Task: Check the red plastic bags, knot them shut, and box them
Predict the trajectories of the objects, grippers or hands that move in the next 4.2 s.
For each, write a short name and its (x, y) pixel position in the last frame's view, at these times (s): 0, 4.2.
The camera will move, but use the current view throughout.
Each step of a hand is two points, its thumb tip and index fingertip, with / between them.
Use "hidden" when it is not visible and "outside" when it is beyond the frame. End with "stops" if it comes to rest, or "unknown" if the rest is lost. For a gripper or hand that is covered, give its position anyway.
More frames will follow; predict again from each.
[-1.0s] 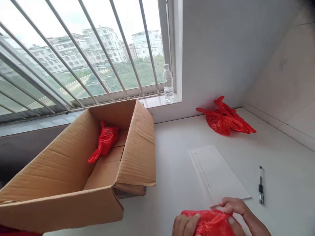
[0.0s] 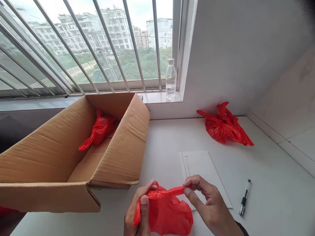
red plastic bag: (166, 210) (123, 116)
red plastic bag: (217, 128) (180, 176)
left hand: (146, 195)/(154, 183) (167, 170)/(170, 165)
right hand: (187, 187)/(184, 190) (202, 163)/(194, 166)

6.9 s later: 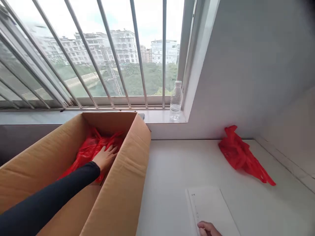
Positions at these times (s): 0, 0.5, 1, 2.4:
red plastic bag: (241, 157) (244, 150) (238, 188) outside

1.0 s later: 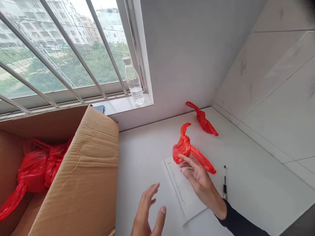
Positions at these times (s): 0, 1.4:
red plastic bag: (183, 149) (154, 217)
left hand: (166, 204)/(160, 182) outside/(151, 216)
right hand: (183, 170)/(178, 159) (172, 221)/(170, 223)

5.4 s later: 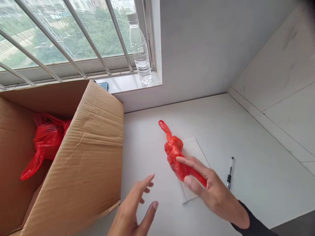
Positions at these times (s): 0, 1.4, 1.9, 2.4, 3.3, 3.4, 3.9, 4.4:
red plastic bag: hidden hidden hidden (66, 168) (145, 129) stops
red plastic bag: hidden hidden (68, 131) (90, 96) (160, 125) stops
red plastic bag: (177, 159) hidden hidden (154, 213) (163, 215) (165, 216) (161, 223) (160, 222)
left hand: (160, 201)/(155, 177) (94, 140)/(89, 137) (47, 121)/(43, 118) unknown

